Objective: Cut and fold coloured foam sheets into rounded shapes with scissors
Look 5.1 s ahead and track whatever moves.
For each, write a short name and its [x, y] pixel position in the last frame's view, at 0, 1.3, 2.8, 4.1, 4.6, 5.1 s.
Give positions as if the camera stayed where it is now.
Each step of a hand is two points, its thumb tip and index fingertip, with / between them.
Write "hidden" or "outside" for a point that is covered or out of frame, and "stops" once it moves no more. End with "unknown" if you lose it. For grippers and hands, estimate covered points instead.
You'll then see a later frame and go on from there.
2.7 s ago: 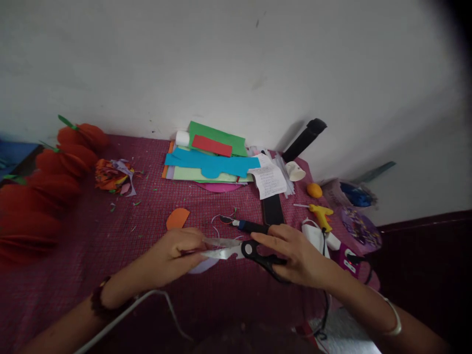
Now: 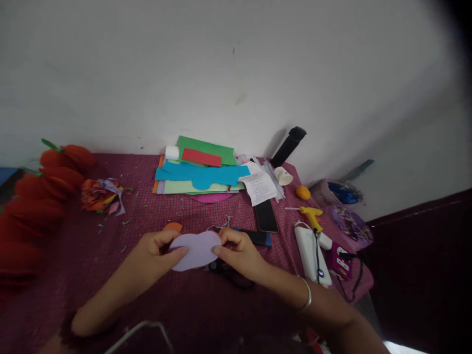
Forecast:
stack of rounded lilac foam cutouts: [195, 251] [94, 240] outside outside hidden hidden
rounded orange foam cutout: hidden [126, 235] [213, 317] outside hidden hidden
left hand: [192, 250]/[190, 254] [105, 234]/[99, 222] outside outside unknown
right hand: [211, 248]/[221, 251] [189, 236]/[183, 236] [234, 298]/[212, 291] [203, 298]/[180, 329] [211, 259]/[204, 317] [210, 274]/[213, 300]

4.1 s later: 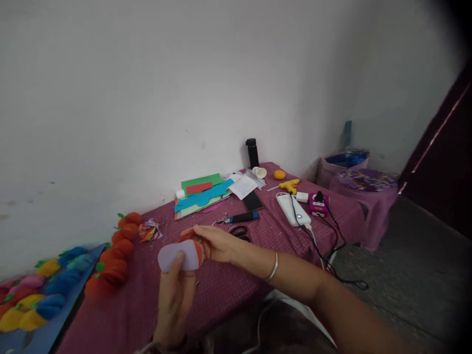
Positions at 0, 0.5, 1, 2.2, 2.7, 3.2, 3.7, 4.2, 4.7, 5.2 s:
stack of rounded lilac foam cutouts: [178, 257] hidden hidden [184, 247] [186, 248] [185, 245] [188, 248] [188, 249] [194, 251] [183, 245]
small half-round orange foam piece: [176, 223] [176, 223] [176, 223] hidden hidden hidden [200, 227] [200, 231] [201, 232] [205, 219]
right hand: [192, 226]/[184, 237] [200, 219]/[188, 224] [203, 229]/[197, 225] [197, 245]/[199, 247] [197, 243]/[201, 248] [199, 242]/[201, 243] [205, 232]/[207, 232] [207, 231]/[209, 226] [202, 235]/[204, 234] [207, 220]/[210, 219]

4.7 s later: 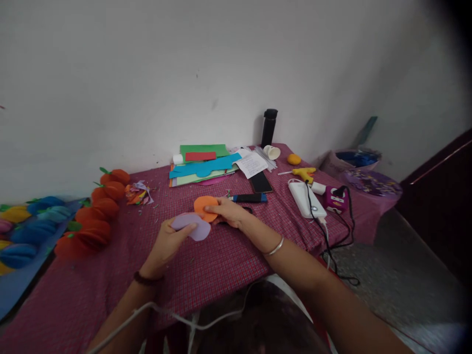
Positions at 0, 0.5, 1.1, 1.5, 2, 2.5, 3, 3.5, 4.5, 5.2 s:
stack of rounded lilac foam cutouts: [192, 226] [179, 217] [170, 216] [189, 222] [189, 220] [192, 215] [197, 213] [184, 206] [188, 214] [193, 208]
small half-round orange foam piece: [206, 207] [215, 193] [201, 228] [187, 231] stops
left hand: [198, 224]/[198, 217] [186, 212]/[183, 209] [177, 212]/[172, 208] [193, 219]/[192, 214] [167, 211]/[167, 219] [195, 219]/[196, 216] [197, 220]/[193, 223] [182, 215]/[176, 221] [185, 216]/[189, 209] [176, 208]/[189, 212]
right hand: [202, 210]/[204, 208] [211, 194]/[213, 193] [204, 226]/[201, 220] [193, 223]/[198, 219] [195, 226]/[204, 223] [196, 220]/[201, 219] [197, 214]/[200, 212] [207, 199]/[208, 206] [193, 229]/[189, 218] [200, 211]/[199, 214]

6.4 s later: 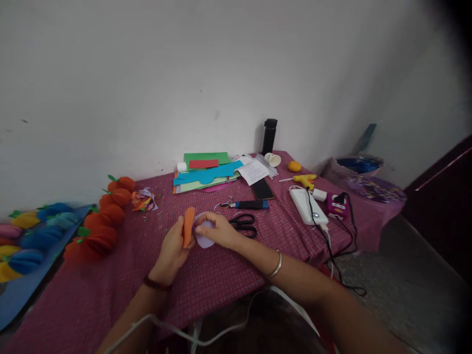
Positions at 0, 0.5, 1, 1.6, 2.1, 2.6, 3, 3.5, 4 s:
stack of rounded lilac foam cutouts: [204, 231] [199, 228] [209, 236] [211, 215] [207, 217] [205, 232] stops
rounded orange foam cutout: [188, 227] [188, 226] [196, 228] [167, 222] [162, 239] stops
left hand: [185, 215]/[187, 226] [187, 218]/[194, 214] [195, 218]/[193, 228] [166, 216]/[163, 220] [193, 221]/[196, 221] [196, 236]/[198, 233] [201, 243]/[198, 239] [198, 224]/[206, 230] [200, 223]/[205, 231]
right hand: [195, 230]/[196, 226] [195, 227]/[196, 226] [199, 225]/[199, 222] [215, 213]/[212, 200] [210, 217]/[208, 198] [213, 235]/[207, 227] [214, 231]/[212, 232] [215, 232]/[212, 234] [212, 236]/[212, 236]

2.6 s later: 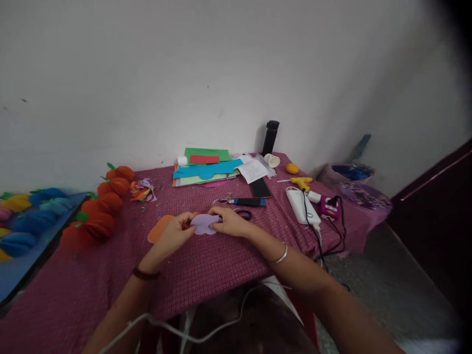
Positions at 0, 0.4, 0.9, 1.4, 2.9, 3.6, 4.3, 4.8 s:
left hand: [196, 228]/[198, 225] [200, 235]/[197, 231] [199, 216]/[205, 223] [200, 216]/[204, 224] [203, 217]/[203, 221] [198, 214]/[196, 214] [202, 222]/[198, 221] [202, 230]/[206, 224]
right hand: [212, 228]/[207, 220] [213, 225]/[211, 225] [213, 226]/[211, 227] [211, 229]/[211, 230] [209, 217]/[206, 218] [214, 206]/[216, 211] [208, 225]/[208, 219] [213, 223]/[209, 222]

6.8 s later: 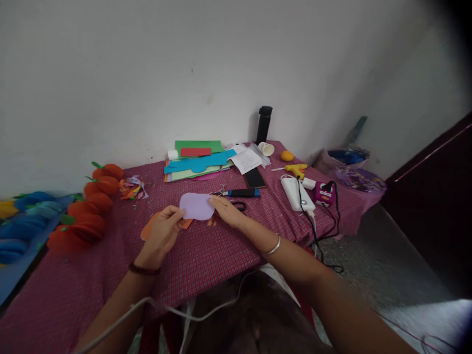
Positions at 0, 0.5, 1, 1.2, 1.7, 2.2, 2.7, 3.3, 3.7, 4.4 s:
stack of rounded lilac foam cutouts: [196, 206] [199, 209] [198, 211] [197, 210] [199, 211] [198, 214] [193, 216] [197, 213] [197, 212] [186, 206]
left hand: [188, 211]/[181, 216] [188, 212]/[182, 215] [187, 211]/[181, 215] [186, 210]/[182, 215] [192, 212]/[188, 217] [190, 211]/[184, 202] [189, 212]/[189, 214] [193, 211]/[195, 205] [198, 218]/[197, 207] [183, 213]/[184, 213]
right hand: [207, 199]/[203, 207] [208, 197]/[212, 206] [208, 199]/[212, 209] [207, 200]/[208, 209] [205, 207]/[206, 208] [203, 209]/[206, 214] [201, 212]/[205, 215] [202, 210]/[202, 212] [202, 210]/[203, 210] [205, 201]/[204, 208]

